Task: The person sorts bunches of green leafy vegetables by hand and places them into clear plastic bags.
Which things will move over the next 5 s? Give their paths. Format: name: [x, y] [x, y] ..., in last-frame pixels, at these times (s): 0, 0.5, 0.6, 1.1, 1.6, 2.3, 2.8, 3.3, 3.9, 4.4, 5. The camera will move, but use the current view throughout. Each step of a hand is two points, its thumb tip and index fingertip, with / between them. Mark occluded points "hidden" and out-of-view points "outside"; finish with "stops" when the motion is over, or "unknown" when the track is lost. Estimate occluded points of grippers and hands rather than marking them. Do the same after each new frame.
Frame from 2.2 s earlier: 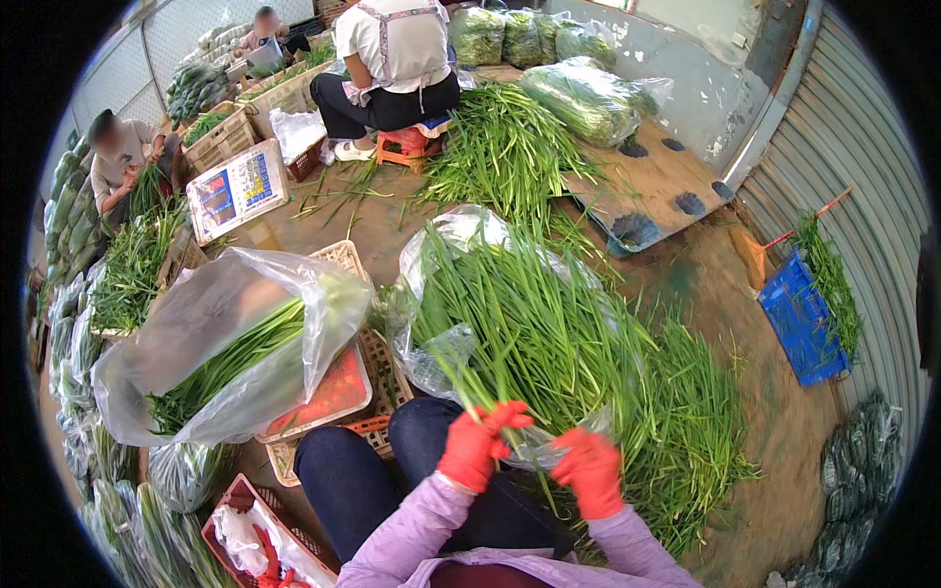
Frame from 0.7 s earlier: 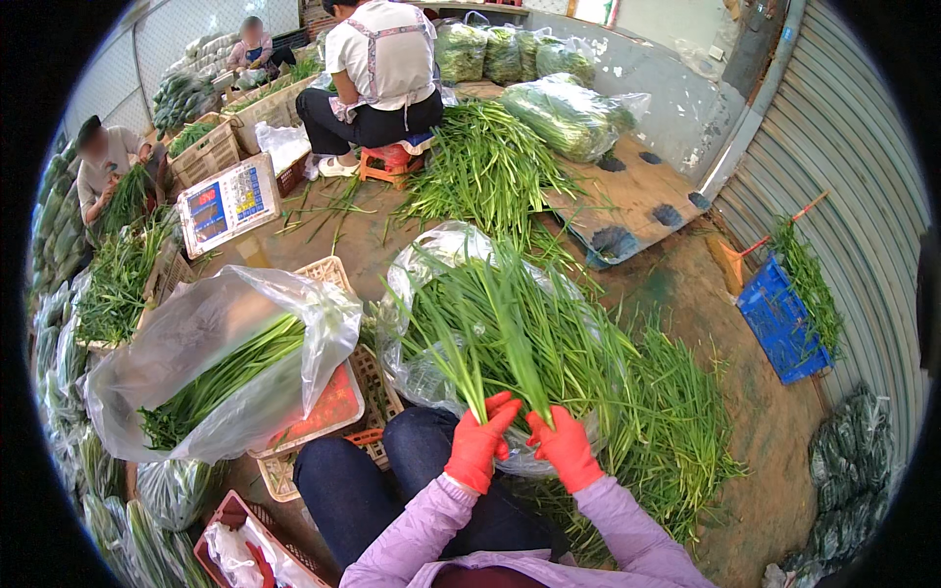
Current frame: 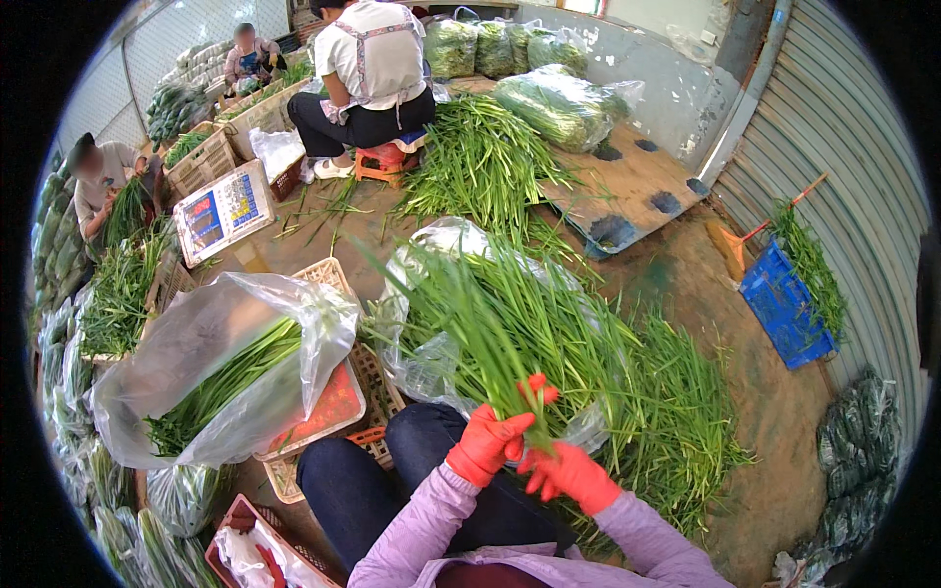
bunch of green garlic chives: [493, 360] [506, 379] [492, 376] [407, 357] [437, 362] [428, 361] [421, 366] [426, 369] [398, 367] [409, 366] [401, 364]
left hand: [525, 412]/[532, 389] [538, 432]/[544, 434] [522, 425]/[540, 425] [461, 410]/[465, 379] [492, 411]/[505, 404] [476, 406]/[487, 393] [462, 406]/[484, 397] [463, 405]/[486, 396] [437, 414]/[462, 397] [449, 408]/[470, 393] [459, 419]/[457, 383]
right hand: [535, 449]/[531, 447] [519, 473]/[528, 458] [519, 464]/[517, 463] [568, 382]/[576, 370] [584, 397]/[564, 415] [561, 392]/[571, 385] [563, 382]/[580, 352] [521, 423]/[513, 403] [553, 347]/[562, 315] [613, 316]/[621, 301] [557, 327]/[569, 349]

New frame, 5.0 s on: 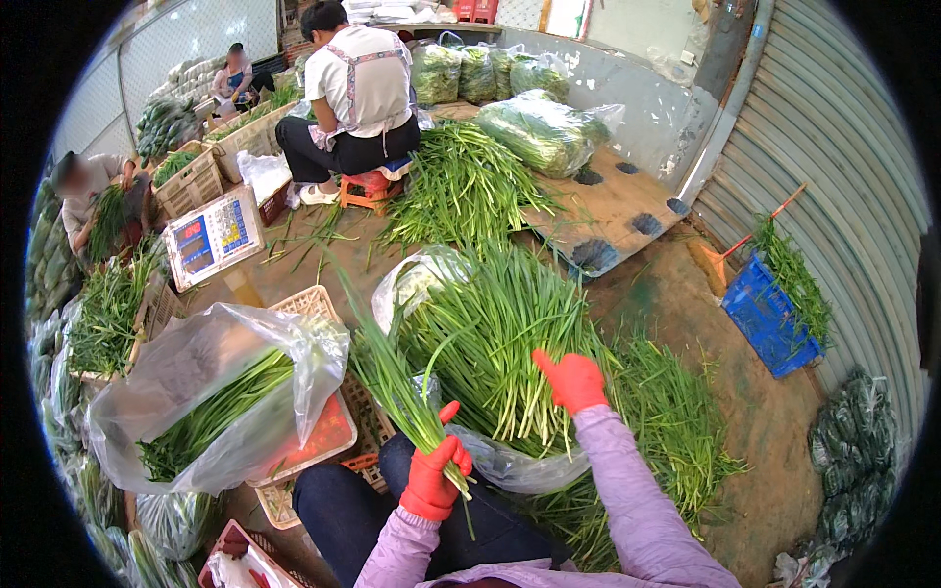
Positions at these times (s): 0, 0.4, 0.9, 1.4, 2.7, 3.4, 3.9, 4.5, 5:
bunch of green garlic chives: [397, 390] [404, 390] [449, 398] [491, 404] [459, 391] [467, 390] [458, 381] [447, 381] [449, 397]
left hand: [455, 442]/[451, 407] [459, 443]/[457, 407] [497, 450]/[498, 425] [534, 462]/[533, 445] [489, 433]/[498, 421] [492, 437]/[492, 425] [487, 442]/[490, 420] [478, 424]/[480, 404] [476, 441]/[483, 423]
right hand: [546, 352]/[559, 371] [586, 383]/[597, 382] [566, 448]/[558, 455] [539, 498]/[548, 496] [577, 465]/[549, 474] [506, 492]/[512, 483] [572, 386]/[565, 361] [604, 474]/[602, 474] [509, 470]/[500, 473]

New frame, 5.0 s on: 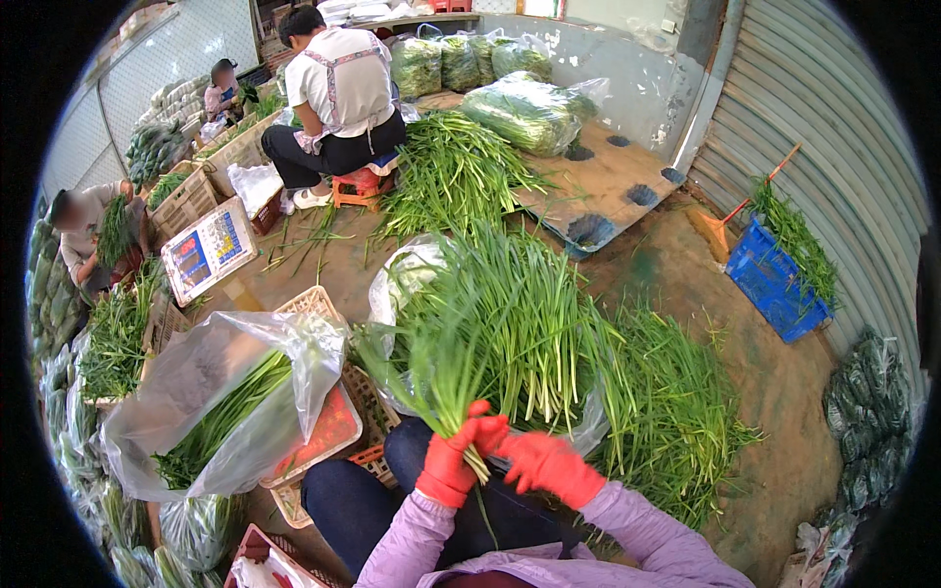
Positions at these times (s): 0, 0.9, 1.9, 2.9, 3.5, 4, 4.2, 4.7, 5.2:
bunch of green garlic chives: [444, 382] [435, 375] [470, 386] [412, 379] [438, 370] [393, 344] [388, 343] [402, 345] [398, 352]
left hand: [473, 424]/[481, 406] [480, 418]/[490, 405] [522, 444]/[519, 431] [454, 419]/[461, 396] [478, 408]/[483, 395] [429, 370]/[432, 346] [424, 373]/[437, 356] [434, 378]/[448, 367] [424, 391]/[442, 377]
right hand: [510, 452]/[503, 456] [576, 419]/[578, 422] [557, 396]/[546, 398] [583, 398]/[574, 397] [515, 435]/[516, 429] [541, 388]/[575, 350] [577, 366]/[602, 344] [606, 386]/[618, 377] [595, 390]/[618, 359]

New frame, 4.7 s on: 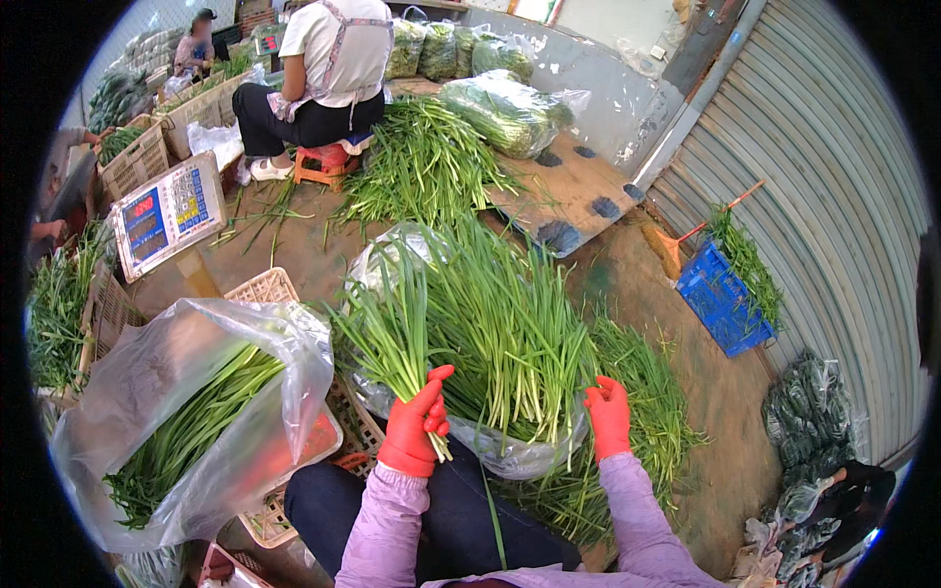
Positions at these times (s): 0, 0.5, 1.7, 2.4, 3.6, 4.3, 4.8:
bunch of green garlic chives: [397, 345] [394, 353] [434, 362] [428, 362] [433, 354] [447, 364] [514, 362]
few long chive stalks: hidden [579, 347] [644, 326] hidden hidden hidden hidden
left hand: [435, 382]/[447, 370] [424, 396]/[438, 381] [471, 407]/[478, 395] [476, 407]/[483, 395] [473, 402]/[479, 388] [493, 417]/[493, 400] [451, 403]/[455, 388]
right hand: [588, 391]/[596, 382] [580, 394]/[599, 365] [648, 376]/[666, 363] [563, 365]/[565, 344] [604, 371]/[603, 374] [574, 461]/[567, 482] [576, 458]/[539, 482]

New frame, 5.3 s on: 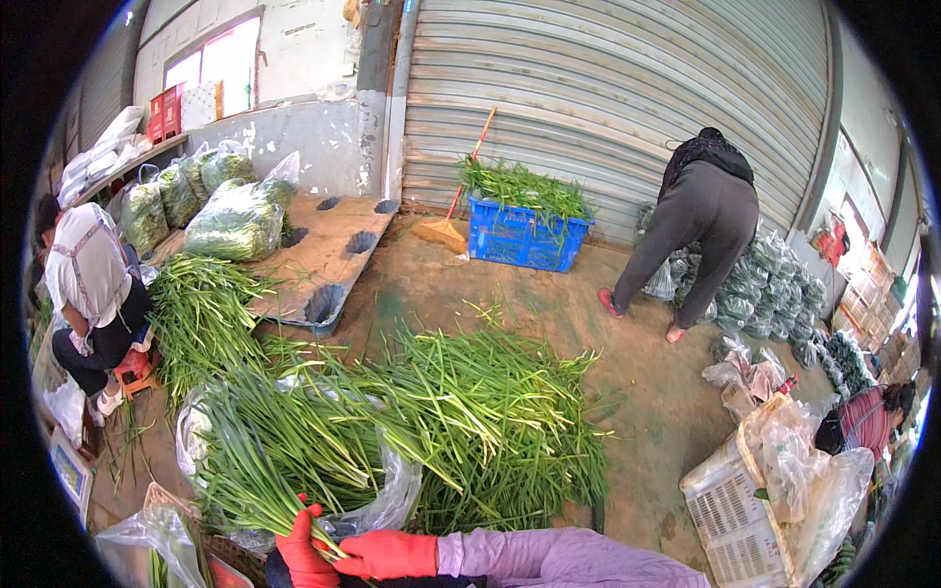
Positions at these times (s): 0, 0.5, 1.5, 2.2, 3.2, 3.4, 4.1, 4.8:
left hand: [295, 515]/[290, 501] [317, 517]/[311, 503] [313, 516]/[308, 507] [303, 514]/[300, 504] [331, 520]/[325, 498] [333, 517]/[321, 498] [327, 516]/[314, 497] [320, 511]/[310, 496]
right hand: [333, 559]/[348, 555] [327, 490]/[317, 495] [329, 495]/[319, 507] [358, 540]/[359, 537] [344, 513]/[344, 518] [300, 472]/[302, 467] [276, 452]/[303, 457] [423, 438]/[431, 423]

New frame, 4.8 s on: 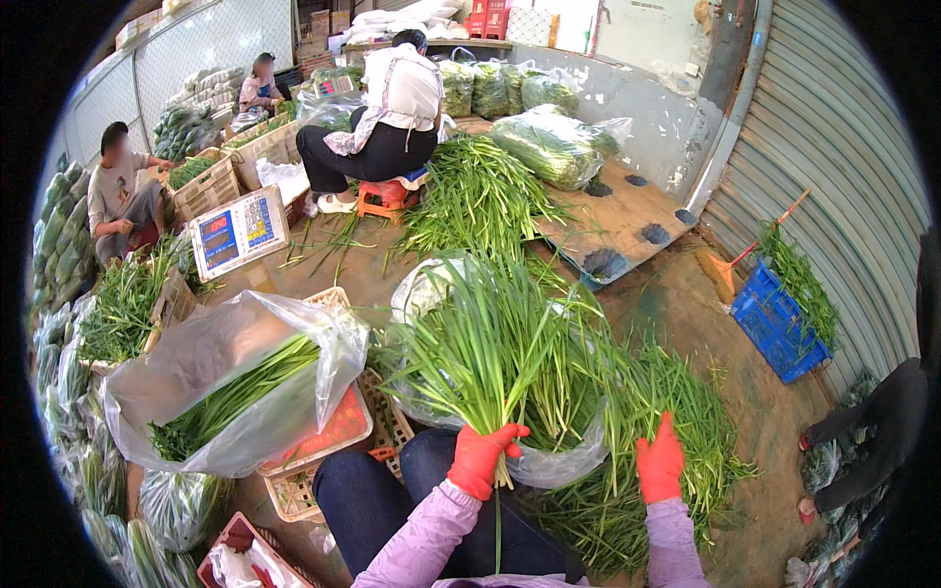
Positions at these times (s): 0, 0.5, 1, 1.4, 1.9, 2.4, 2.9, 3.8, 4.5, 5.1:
bunch of green garlic chives: [478, 375] [477, 362] [482, 370] [450, 375] [429, 377] [434, 376] [445, 377] [445, 379] [470, 373] [501, 386]
left hand: [514, 429]/[512, 410] [515, 433]/[508, 411] [504, 422]/[511, 418] [476, 412]/[485, 409] [473, 413]/[480, 394] [484, 414]/[488, 396] [494, 415]/[496, 403] [492, 423]/[497, 407] [524, 430]/[520, 418] [533, 452]/[530, 437]
right hand: [631, 435]/[645, 428] [493, 394]/[507, 383] [523, 432]/[520, 423] [683, 448]/[678, 438] [515, 416]/[537, 429] [566, 415]/[562, 419] [540, 435]/[544, 433] [540, 413]/[550, 410] [559, 454]/[549, 448] [544, 454]/[534, 446]

